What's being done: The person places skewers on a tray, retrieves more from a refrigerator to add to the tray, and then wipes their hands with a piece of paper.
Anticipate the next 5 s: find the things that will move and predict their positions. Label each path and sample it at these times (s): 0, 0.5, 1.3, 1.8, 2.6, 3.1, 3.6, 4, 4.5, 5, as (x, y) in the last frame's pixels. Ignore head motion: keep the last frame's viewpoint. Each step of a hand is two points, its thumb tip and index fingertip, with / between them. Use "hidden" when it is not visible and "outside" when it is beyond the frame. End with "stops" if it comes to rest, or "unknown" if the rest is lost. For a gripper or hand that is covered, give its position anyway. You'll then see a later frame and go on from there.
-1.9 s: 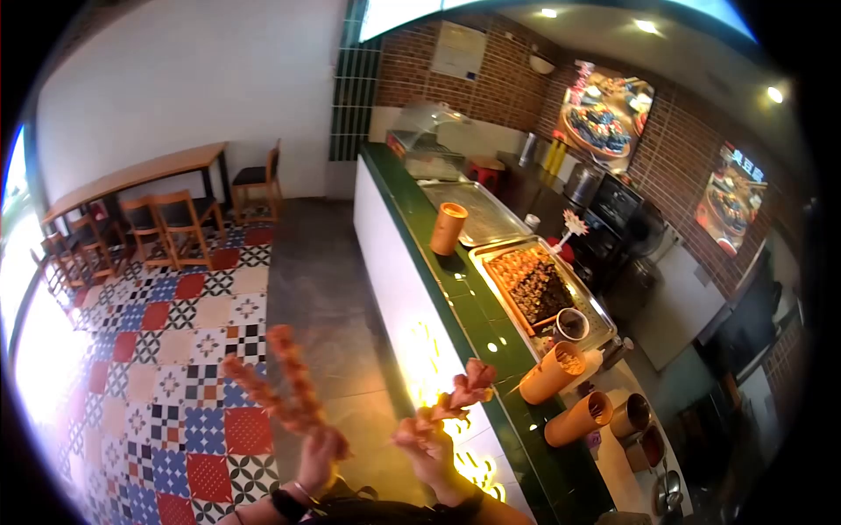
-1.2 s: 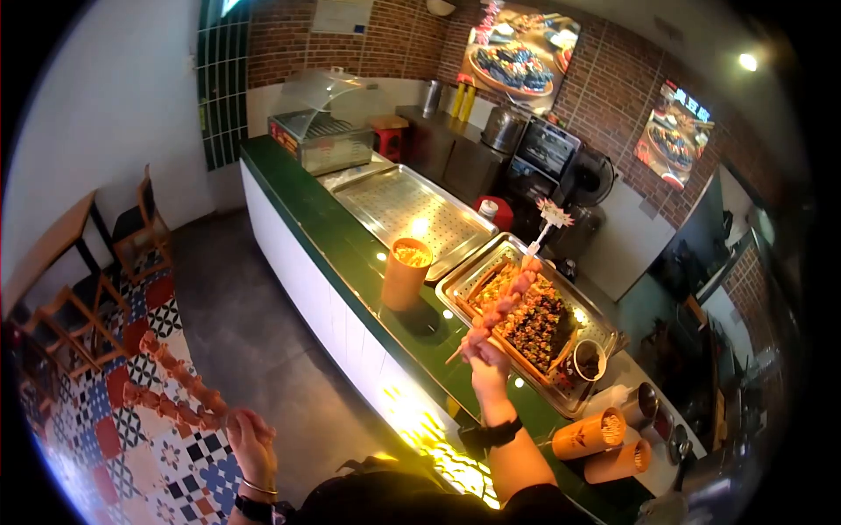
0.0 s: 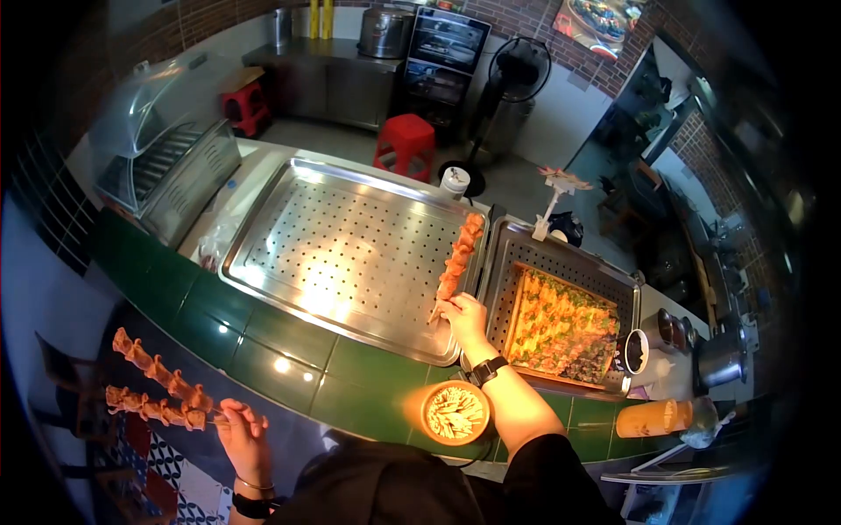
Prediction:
meat skewer: (459, 257) (454, 255) (450, 270) (457, 272) (454, 270) (454, 270) (451, 268) (443, 265) (454, 269) (447, 266)
meat skewer: (160, 371) (183, 314) (192, 319) (200, 320) (213, 316) (215, 317) (230, 315) (253, 309) (283, 297) (314, 288)
meat skewer: (155, 408) (169, 344) (178, 348) (185, 346) (193, 341) (196, 342) (202, 336) (222, 326) (249, 308) (277, 288)
left hand: (225, 405)/(238, 406) (235, 355)/(245, 358) (243, 358)/(253, 362) (248, 359)/(259, 364) (257, 363)/(267, 366) (260, 364)/(269, 369) (268, 364)/(277, 371) (281, 366)/(291, 373) (288, 357)/(295, 371) (301, 343)/(311, 358)
right hand: (442, 301)/(443, 301) (437, 302)/(437, 302) (430, 309)/(433, 312) (433, 311)/(435, 316) (431, 313)/(434, 315) stops

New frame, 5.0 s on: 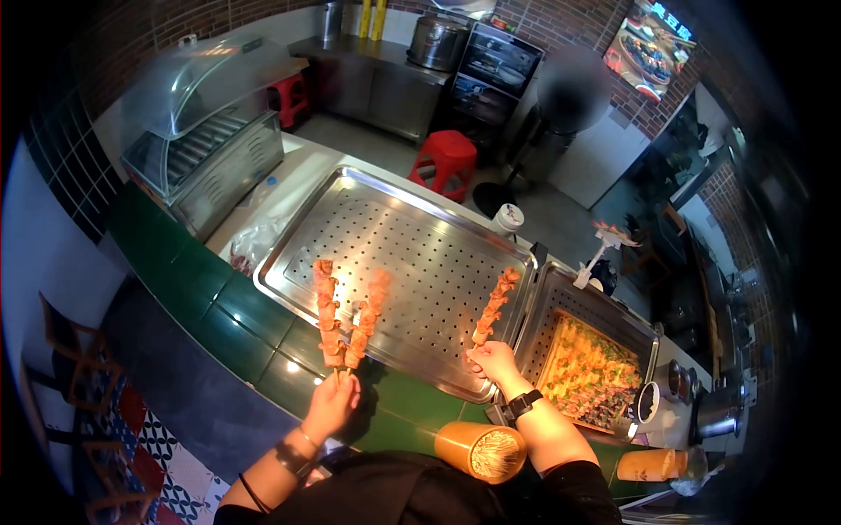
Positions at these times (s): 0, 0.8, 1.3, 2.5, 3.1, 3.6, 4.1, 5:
meat skewer: (495, 306) (497, 304) (506, 307) (500, 308) (465, 302) (512, 309) (517, 312) (527, 295)
meat skewer: (368, 318) (454, 301) (452, 302) (441, 304) (438, 303) (466, 310) (477, 329) (475, 306)
meat skewer: (327, 312) (421, 293) (418, 294) (407, 298) (404, 297) (433, 299) (449, 316) (428, 299)
left hand: (349, 372)/(356, 387) (433, 346)/(436, 360) (429, 348)/(432, 362) (421, 352)/(423, 366) (421, 350)/(423, 363) (440, 356)/(440, 368) (448, 370)/(445, 382) (447, 360)/(448, 375)

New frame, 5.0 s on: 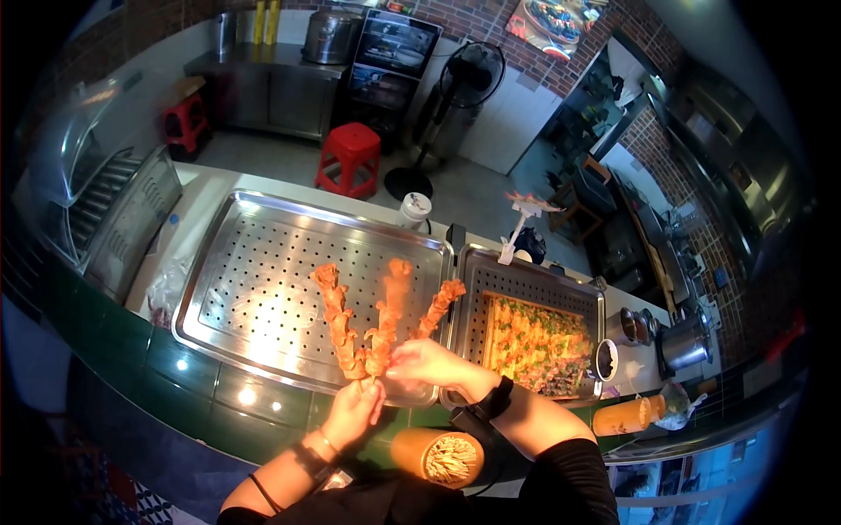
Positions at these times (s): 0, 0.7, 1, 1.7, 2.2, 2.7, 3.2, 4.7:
meat skewer: (389, 316) (386, 320) (391, 319) (387, 312) (425, 319) (430, 318) (414, 329) (397, 316)
meat skewer: (338, 320) (334, 326) (346, 324) (332, 312) (297, 311) (304, 311) (288, 324) (343, 303)
left hand: (373, 380)/(379, 394) (374, 384)/(380, 397) (385, 385)/(391, 398) (366, 373)/(361, 379) (325, 367)/(328, 377) (326, 368)/(329, 380) (337, 365)/(336, 370) (349, 341)/(344, 339)
right hand: (390, 368)/(385, 360) (392, 380)/(385, 367) (390, 380)/(381, 379) (392, 371)/(391, 373) (419, 375)/(415, 369) (405, 358)/(415, 351) (405, 357)/(402, 349) (382, 351)/(381, 346)

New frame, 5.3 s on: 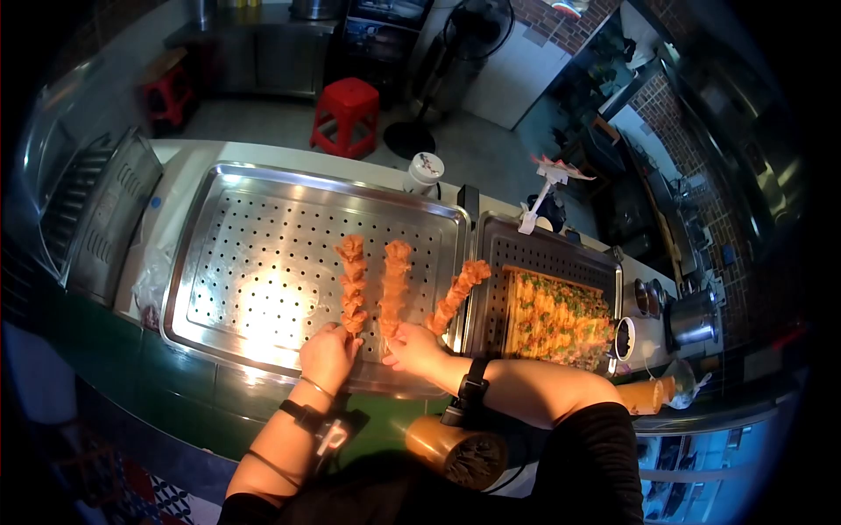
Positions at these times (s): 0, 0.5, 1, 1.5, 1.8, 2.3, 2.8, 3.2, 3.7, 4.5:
meat skewer: (394, 287) (388, 288) (410, 291) (423, 297) (418, 294) stops
meat skewer: (352, 283) (348, 283) (361, 284) (376, 288) (367, 286) (360, 284) stops
left hand: (361, 340)/(347, 338) (356, 339)/(347, 339) (357, 338)/(349, 338) (360, 340)/(352, 339) (360, 342)/(350, 340) (359, 341)/(349, 338) (357, 342)/(350, 341) (359, 345)/(348, 341) (365, 355)/(356, 352) (394, 346)/(384, 343)
right hand: (387, 338)/(388, 338) (398, 363)/(391, 347) (405, 358)/(392, 338) (405, 370)/(391, 339) (404, 372)/(390, 340) (400, 373)/(393, 349) (399, 372)/(395, 352) (400, 374)/(396, 352) (410, 371)/(399, 352) (472, 399)/(468, 382)

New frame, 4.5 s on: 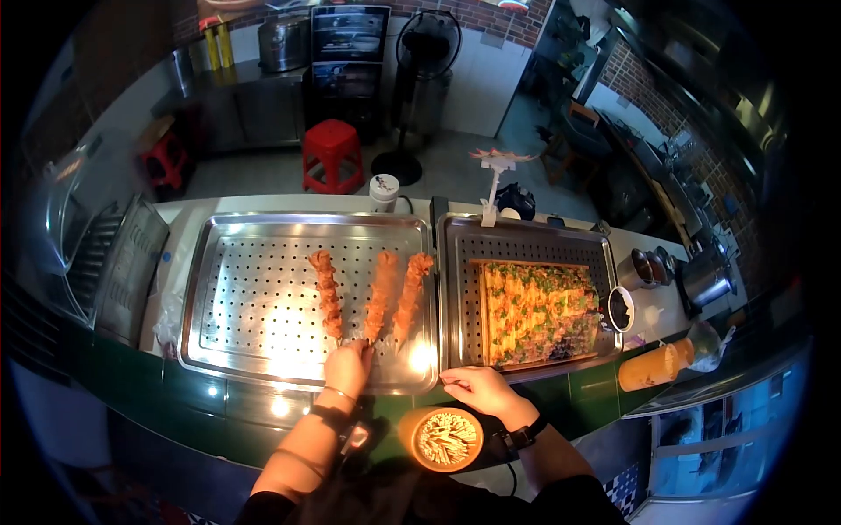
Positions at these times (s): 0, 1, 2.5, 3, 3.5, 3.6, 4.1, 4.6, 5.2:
meat skewer: (380, 295) (358, 294) (364, 297) stops
left hand: (372, 347)/(364, 345) (369, 344)/(363, 347) (363, 439)/(357, 436) (357, 483)/(355, 485) (420, 511)/(417, 512) (434, 510)/(431, 511) (568, 478)/(567, 477) (623, 426)/(627, 423) (623, 405)/(627, 397)
right hand: (448, 387)/(443, 372) (474, 412)/(471, 398) (487, 407)/(481, 380) (508, 450)/(506, 438) (524, 511)/(526, 500) (533, 511)/(533, 501) (610, 496)/(610, 487) (655, 450)/(654, 443) (672, 332)/(670, 323)

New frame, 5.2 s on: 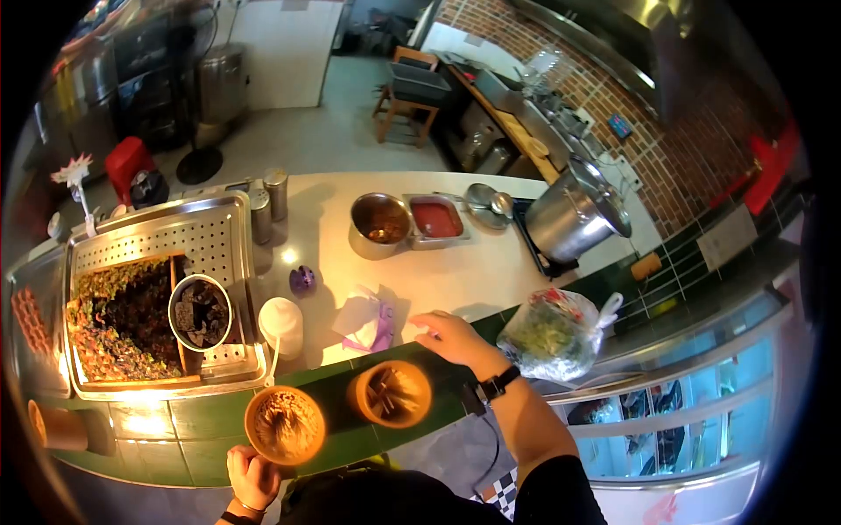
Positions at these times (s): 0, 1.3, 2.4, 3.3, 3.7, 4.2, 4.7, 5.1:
white paper tissue: (357, 316) (511, 367) (626, 455) (671, 434) (682, 422) (674, 440) (662, 453) (673, 443)
left hand: (272, 464)/(266, 457) (451, 464)/(451, 447) (622, 452)/(615, 460) (664, 441)/(665, 441) (673, 399)/(672, 399) (731, 333)/(731, 330) (725, 322)/(726, 321) (730, 318)/(731, 319)
right hand: (420, 334)/(414, 316) (520, 368)/(514, 370) (620, 455)/(610, 458) (662, 443)/(663, 444) (677, 431)/(676, 434) (672, 444)/(671, 446) (661, 459)/(658, 462) (674, 449)/(670, 451)

